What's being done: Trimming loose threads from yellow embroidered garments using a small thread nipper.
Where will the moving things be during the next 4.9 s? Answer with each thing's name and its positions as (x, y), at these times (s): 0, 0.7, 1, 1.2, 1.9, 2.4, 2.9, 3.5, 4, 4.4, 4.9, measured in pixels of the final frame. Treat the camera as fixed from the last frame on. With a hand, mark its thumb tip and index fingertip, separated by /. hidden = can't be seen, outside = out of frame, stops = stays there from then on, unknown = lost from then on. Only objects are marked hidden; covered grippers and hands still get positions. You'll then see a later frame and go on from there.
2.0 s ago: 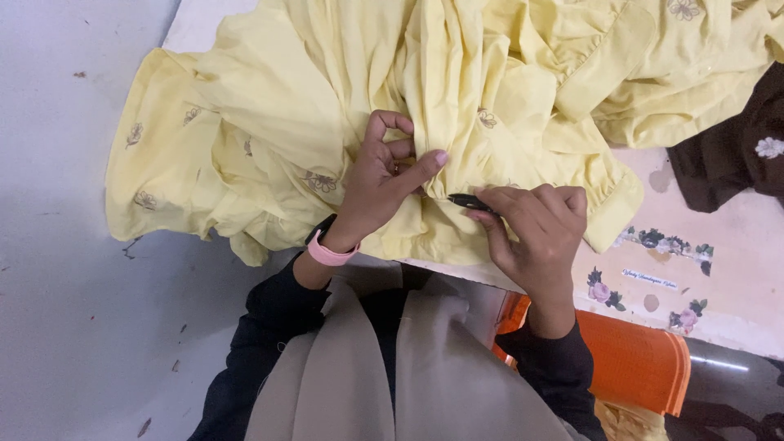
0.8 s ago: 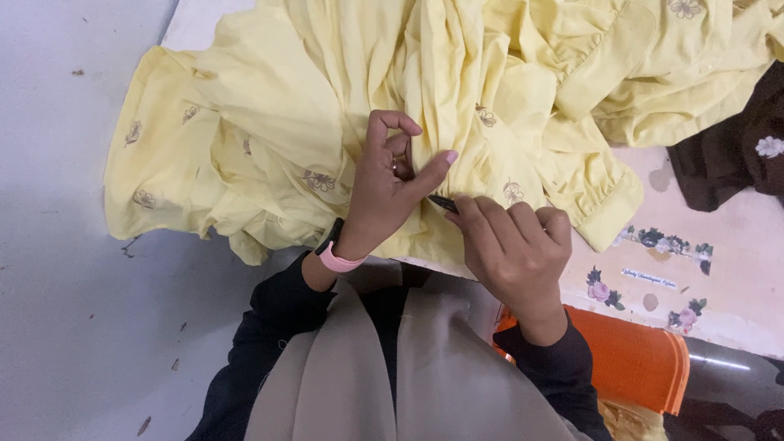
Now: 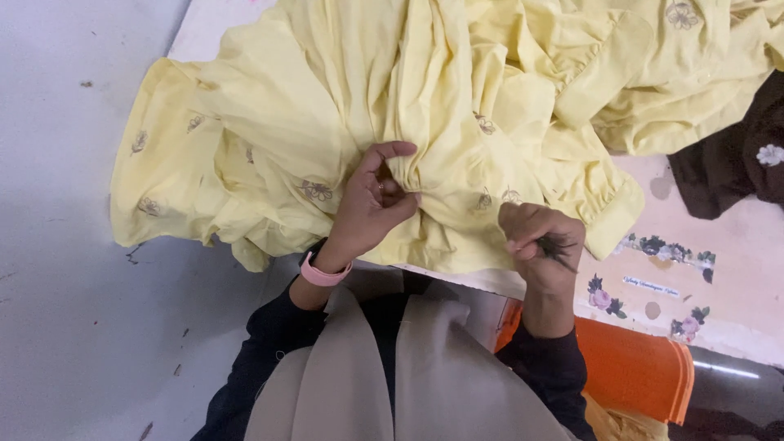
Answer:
yellow embroidered garment: (392, 116) (387, 117) (387, 116) (386, 118) (393, 102) (411, 114) (396, 112) stops
black and teal thread nipper: (554, 247) (514, 297) (478, 209) (466, 207) (474, 212) (398, 285) (495, 242) (515, 166) (478, 191) (483, 188) (421, 290)
left hand: (414, 198)/(408, 153) (420, 187)/(395, 161) (421, 186)/(395, 160) (425, 187)/(397, 157) (430, 183)/(424, 153) (496, 183)/(501, 174) (406, 152)/(413, 119) (430, 165)/(421, 157) (432, 168)/(440, 156) (426, 177)/(433, 159) (432, 208)/(419, 148)
right hand: (517, 250)/(515, 248) (474, 282)/(479, 283) (466, 211)/(480, 198) (454, 209)/(464, 196) (432, 216)/(436, 179) (407, 286)/(387, 271) (448, 228)/(492, 187) (481, 153)/(513, 128) (456, 189)/(473, 170) (466, 189)/(479, 172) (429, 272)/(402, 255)

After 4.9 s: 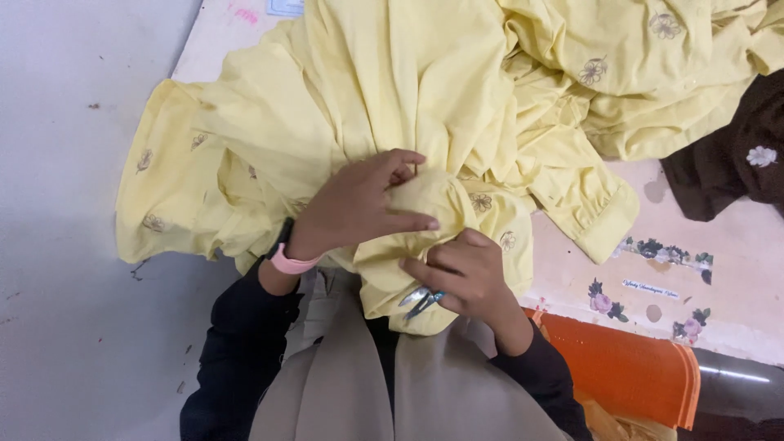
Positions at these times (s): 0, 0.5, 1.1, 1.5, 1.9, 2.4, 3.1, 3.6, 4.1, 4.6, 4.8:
yellow embroidered garment: (398, 129) (401, 128) (399, 129) (394, 131) (389, 135) (387, 141) (392, 142) (391, 143) (397, 139) (400, 139) (406, 141)
black and teal thread nipper: (424, 299) (497, 245) (478, 214) (440, 249) (449, 282) (469, 250) (465, 252) (456, 255) (582, 199) (551, 224) (488, 268)
left hand: (433, 218)/(419, 161) (429, 203)/(425, 198) (432, 198)/(427, 209) (435, 188)/(434, 193) (445, 191)/(451, 183) (460, 202)/(469, 189) (478, 211)/(484, 213) (479, 211)/(488, 209) (447, 260)/(439, 205) (445, 230)/(439, 204) (450, 238)/(451, 207)
right hand: (431, 280)/(404, 264) (470, 264)/(477, 230) (466, 217)/(472, 203) (444, 253)/(446, 237) (445, 259)/(436, 246) (468, 248)/(470, 232) (471, 241)/(468, 236) (472, 240)/(465, 243) (532, 176)/(542, 181) (521, 189)/(549, 183) (467, 229)/(475, 228)

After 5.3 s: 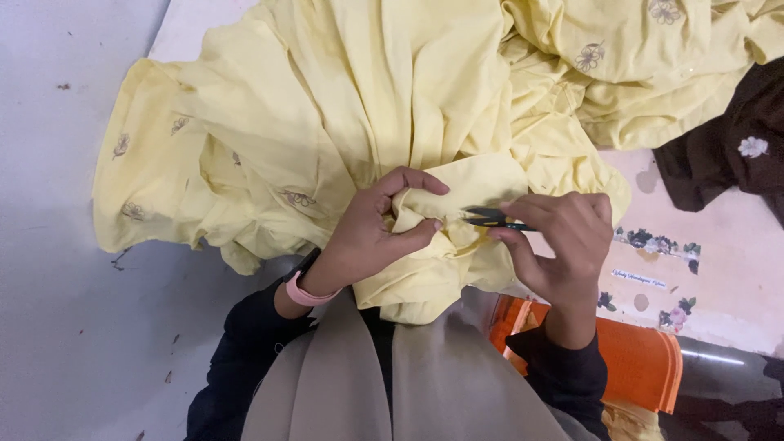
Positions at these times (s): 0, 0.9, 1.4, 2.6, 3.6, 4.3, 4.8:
yellow embroidered garment: (398, 129) (390, 132) (390, 131) (390, 128) (397, 120) (407, 104) (402, 115)
black and teal thread nipper: (494, 218) (500, 243) (479, 269) (468, 203) (534, 164) (521, 164) (502, 180)
left hand: (438, 225)/(442, 186) (433, 233)/(431, 201) (431, 219)/(417, 188) (409, 207)/(405, 159) (422, 172)/(403, 134) (428, 152)/(437, 137) (446, 186)/(451, 181)
right hand: (488, 222)/(505, 207) (490, 206)/(489, 213) (460, 237)/(450, 244) (455, 204)/(471, 193) (477, 160)/(490, 155) (499, 158)/(521, 136) (477, 175)/(496, 163)

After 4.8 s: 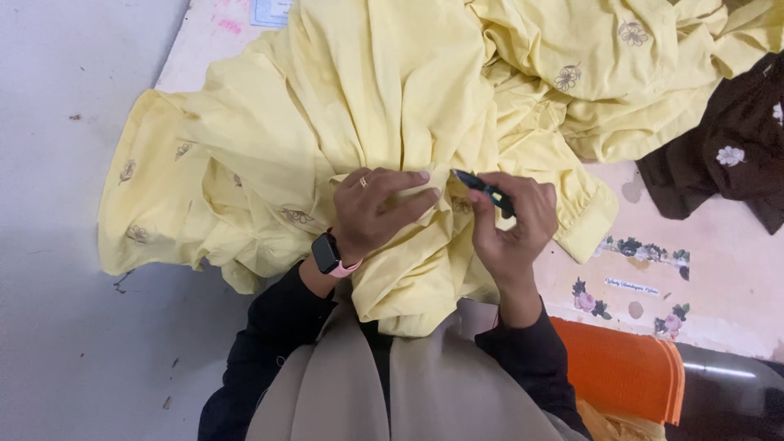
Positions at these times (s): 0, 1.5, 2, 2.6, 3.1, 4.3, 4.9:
yellow embroidered garment: (392, 135) (394, 132) (401, 139) (407, 137) (393, 126) (391, 138) (386, 183)
black and teal thread nipper: (486, 191) (488, 204) (407, 265) (534, 219) (427, 255) (469, 265) (488, 157)
left hand: (435, 198)/(439, 194) (416, 173)/(409, 165) (394, 108)/(385, 105) (390, 128)/(400, 110) (437, 162)/(426, 154) (452, 217)/(449, 208) (444, 118)/(421, 134)
right hand: (463, 187)/(480, 176) (466, 209)/(479, 194) (385, 259)/(403, 238) (488, 191)/(503, 195) (443, 217)/(433, 216) (481, 222)/(474, 214) (460, 135)/(443, 115)

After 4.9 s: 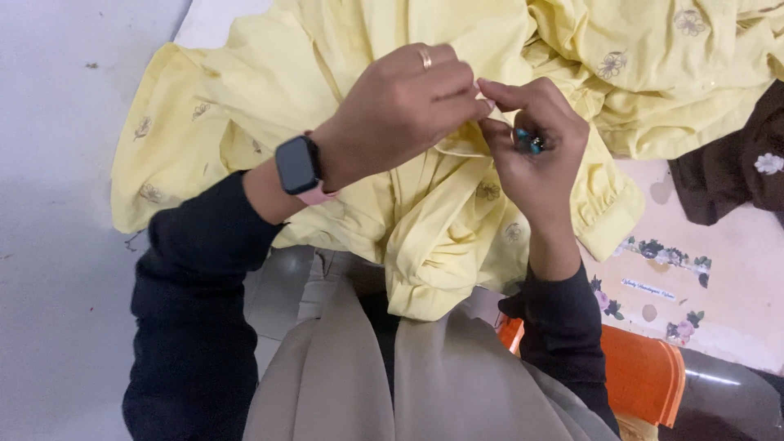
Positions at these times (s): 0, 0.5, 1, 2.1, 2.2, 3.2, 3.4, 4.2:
yellow embroidered garment: (416, 159) (448, 119) (458, 149) (444, 139) (444, 138) (442, 137) (438, 135) (422, 133)
black and teal thread nipper: (528, 140) (682, 105) hidden (485, 199) (463, 204) (436, 195) (435, 196) (466, 158)
left hand: (489, 92)/(461, 108) (446, 131)/(432, 118) (388, 156)/(384, 128) (404, 182)/(393, 170) (406, 173)/(387, 163) (366, 168)/(357, 170) (389, 173)/(378, 173) (268, 64)/(277, 81)
right hand: (499, 113)/(485, 89) (634, 88)/(661, 74) (758, 168)/(771, 156) (446, 207)/(465, 180) (434, 210)/(455, 191) (416, 187)/(433, 199) (413, 188)/(432, 199) (432, 154)/(493, 112)

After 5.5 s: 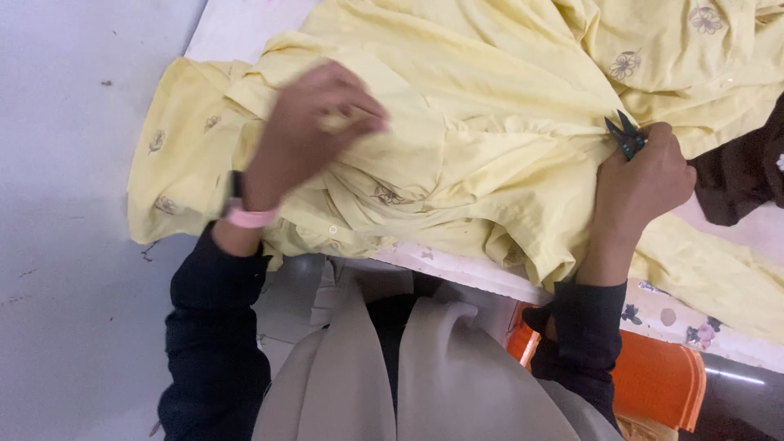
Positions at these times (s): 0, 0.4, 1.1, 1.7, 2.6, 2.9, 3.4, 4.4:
yellow embroidered garment: (453, 135) (461, 135) (452, 115) (460, 125) (451, 143) (449, 144) (453, 149) (455, 139)
black and teal thread nipper: (627, 137) (625, 142) (446, 160) (554, 139) (398, 273) (423, 256) (548, 276) (527, 209)
left hand: (369, 112)/(369, 108) (417, 115)/(406, 118) (235, 15)/outside (382, 50)/(395, 82) (315, 32)/(329, 8) (295, 45)/(321, 21) (357, 83)/(356, 75) (438, 162)/(447, 152)
right hand: (639, 155)/(642, 149) (613, 138)/(641, 128) (426, 157)/(426, 151) (506, 140)/(510, 144) (403, 281)/(395, 266) (405, 257)/(406, 239) (510, 262)/(499, 279) (487, 189)/(530, 166)

